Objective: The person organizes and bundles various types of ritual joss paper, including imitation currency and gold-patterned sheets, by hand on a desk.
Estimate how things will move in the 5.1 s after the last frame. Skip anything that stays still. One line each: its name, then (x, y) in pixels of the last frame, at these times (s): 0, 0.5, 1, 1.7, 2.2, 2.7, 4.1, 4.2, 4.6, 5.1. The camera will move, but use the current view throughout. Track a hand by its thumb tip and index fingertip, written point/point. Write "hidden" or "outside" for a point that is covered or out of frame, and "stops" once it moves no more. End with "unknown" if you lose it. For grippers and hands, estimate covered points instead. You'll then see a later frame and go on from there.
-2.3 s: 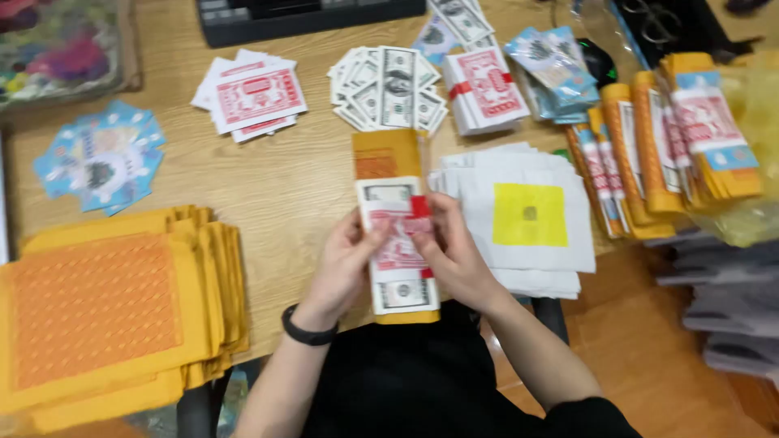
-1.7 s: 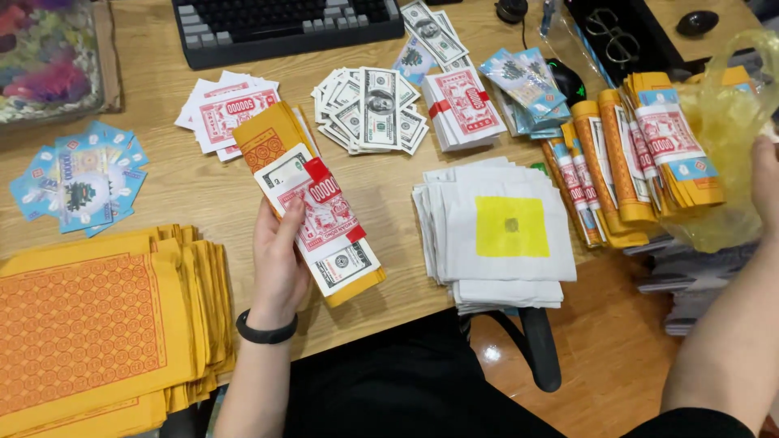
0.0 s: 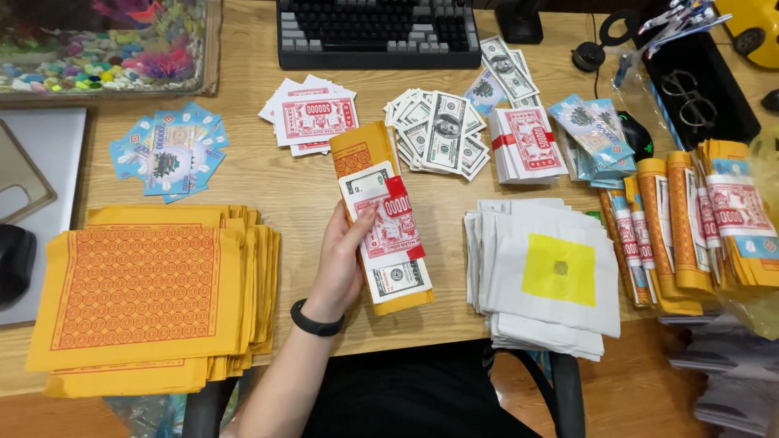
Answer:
yellow joss paper bundle with red-banded notes: (382, 219) (391, 220) (459, 286) (440, 290) (431, 271) (387, 232) (461, 219) (452, 212) (457, 221) (452, 218)
left hand: (367, 208)/(368, 194) (383, 214)/(381, 193) (442, 292)/(455, 265) (423, 296)/(432, 279) (415, 285)/(415, 266) (423, 273)/(404, 271) (419, 249)/(411, 198) (413, 244)/(401, 195) (418, 247)/(406, 203) (416, 247)/(400, 213)

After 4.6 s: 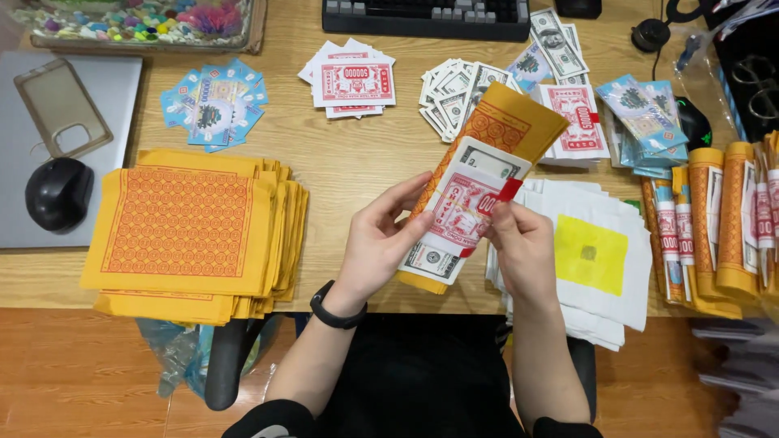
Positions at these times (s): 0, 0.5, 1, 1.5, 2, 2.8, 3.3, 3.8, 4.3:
yellow joss paper bundle with red-banded notes: (476, 191) (463, 187) (413, 222) (535, 199) outside hidden hidden hidden hidden
yellow joss sheets with red pattern: (180, 225) (180, 225) (180, 225) (180, 225) (180, 225) (180, 225) (205, 232) (223, 213) (407, 239)
white joss sheet with yellow square: (588, 253) (588, 253) (588, 253) (588, 253) (588, 253) (588, 253) (588, 253) (587, 260) (574, 265)
left hand: (433, 213)/(425, 167) (431, 213)/(418, 178) (422, 233)/(415, 195) (450, 224)/(448, 199) (440, 230)/(451, 224) (366, 234)/(376, 225) (208, 222)/(213, 181) (191, 216)/(180, 208) (367, 227)/(375, 205)
right hand: (495, 203)/(476, 223) (459, 224)/(464, 225) (472, 228)/(476, 228) (526, 258)/(534, 229) outside (591, 235)/(586, 203) unknown

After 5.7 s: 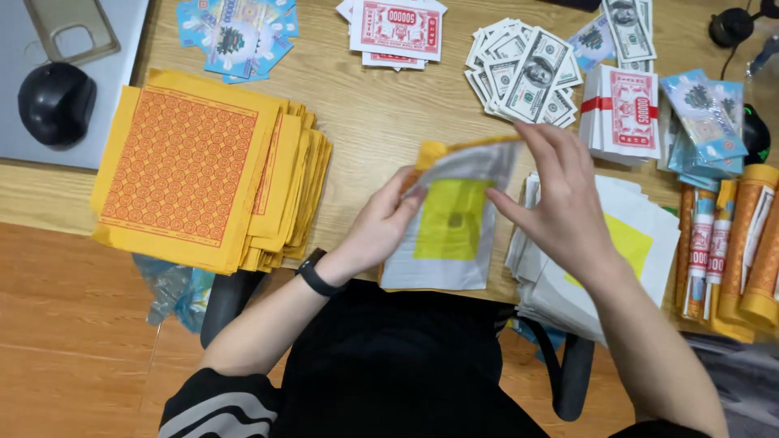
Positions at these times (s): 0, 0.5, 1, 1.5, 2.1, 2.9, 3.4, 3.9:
yellow joss sheets with red pattern: (433, 153) (503, 223) (513, 170) (494, 278) (484, 249) (450, 197) (386, 165) (394, 166)
white joss sheet with yellow square: (455, 220) (518, 282) (520, 261) (537, 249) (557, 234) (451, 131) (390, 73) (402, 64)
left hand: (420, 193)/(431, 164) (426, 251)/(443, 228) (446, 240)/(450, 224) (421, 265)/(442, 251) (483, 232)/(490, 221) (465, 199)/(465, 191) (392, 172)/(394, 152) (402, 171)/(406, 154)
right hand: (490, 191)/(519, 122) (550, 249)/(532, 234) (553, 228)/(552, 213) (560, 270)/(542, 265) (613, 159)/(578, 125) (461, 216)/(508, 158) (566, 59)/(552, 68) (513, 86)/(550, 49)

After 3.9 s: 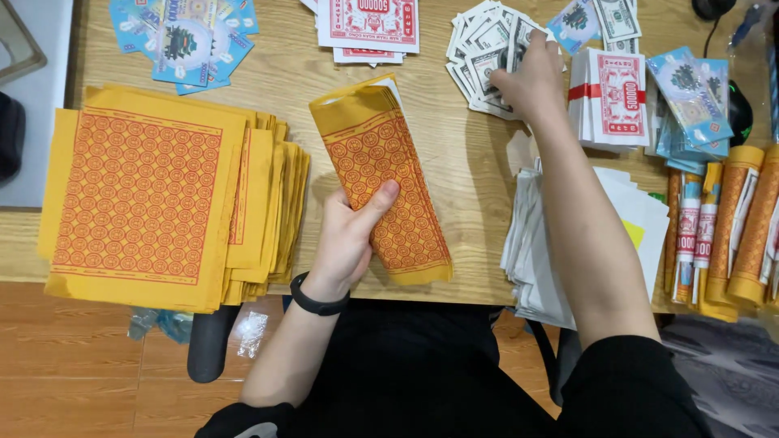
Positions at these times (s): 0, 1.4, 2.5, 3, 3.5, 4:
yellow joss sheets with red pattern: (382, 183) (408, 186) (369, 168) (352, 159) (315, 160) (333, 157)
white joss sheet with yellow square: (389, 88) hidden hidden (371, 114) (318, 113) (342, 109)
imitation hundred-dollar bill: (519, 49) (412, 188) (370, 174) (353, 168) (309, 163) (330, 161)
blue imitation banknote: (183, 39) (139, 35) hidden (370, 158) (334, 159) (355, 158)
red and white imitation banknote: (371, 18) (371, 18) (371, 18) (371, 18) (363, 17) outside
left hand: (392, 188)/(393, 167) (394, 181)/(405, 170) (351, 167)/(353, 150) (334, 159)/(344, 138) (294, 159)/(300, 133) (314, 154)/(318, 132)
right hand: (499, 75)/(536, 32) (223, 39)/(210, 20) unknown

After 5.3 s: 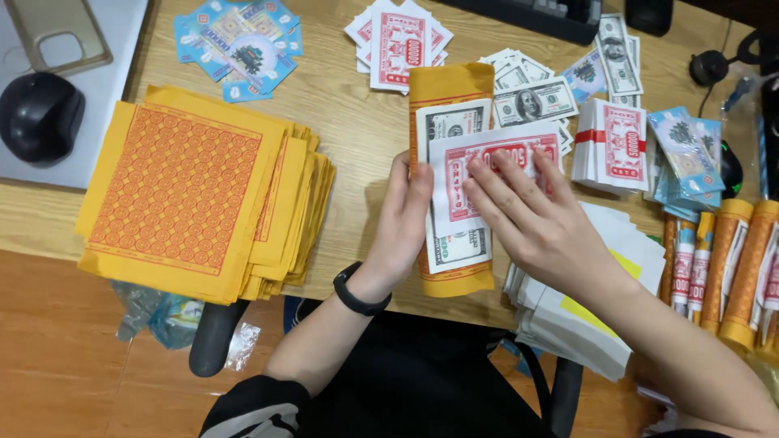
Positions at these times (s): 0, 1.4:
yellow joss sheets with red pattern: (453, 183) (524, 213)
imitation hundred-dollar bill: (453, 128) (521, 195)
red and white imitation banknote: (497, 174) (523, 233)
left hand: (425, 168)/(433, 160) (514, 219)/(508, 182)
right hand: (497, 212)/(465, 183) (535, 224)/(546, 208)

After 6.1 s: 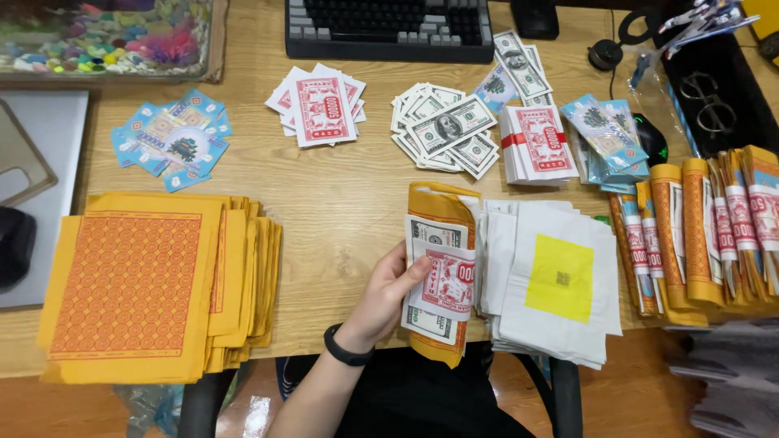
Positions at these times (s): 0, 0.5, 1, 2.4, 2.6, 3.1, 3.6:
yellow joss sheets with red pattern: (441, 274) (482, 320) (470, 331) (392, 212) (431, 224) (484, 194) (456, 180)
white joss sheet with yellow square: hidden (490, 284) (479, 278) (371, 200) (407, 259) (544, 137) hidden
imitation hundred-dollar bill: (428, 262) (457, 321) (447, 331) hidden hidden (475, 198) (450, 154)
blue imitation banknote: hidden hidden hidden (411, 201) (450, 224) hidden hidden
red and white imitation banknote: (448, 281) (478, 342) (463, 354) (429, 199) (448, 202) (455, 233) (454, 204)
left hand: (429, 256)/(436, 243) (457, 322)/(470, 306) (456, 328)/(462, 313) (434, 292)/(448, 271) (342, 318)/(380, 249) (403, 223)/(396, 189) (405, 226)/(386, 167)

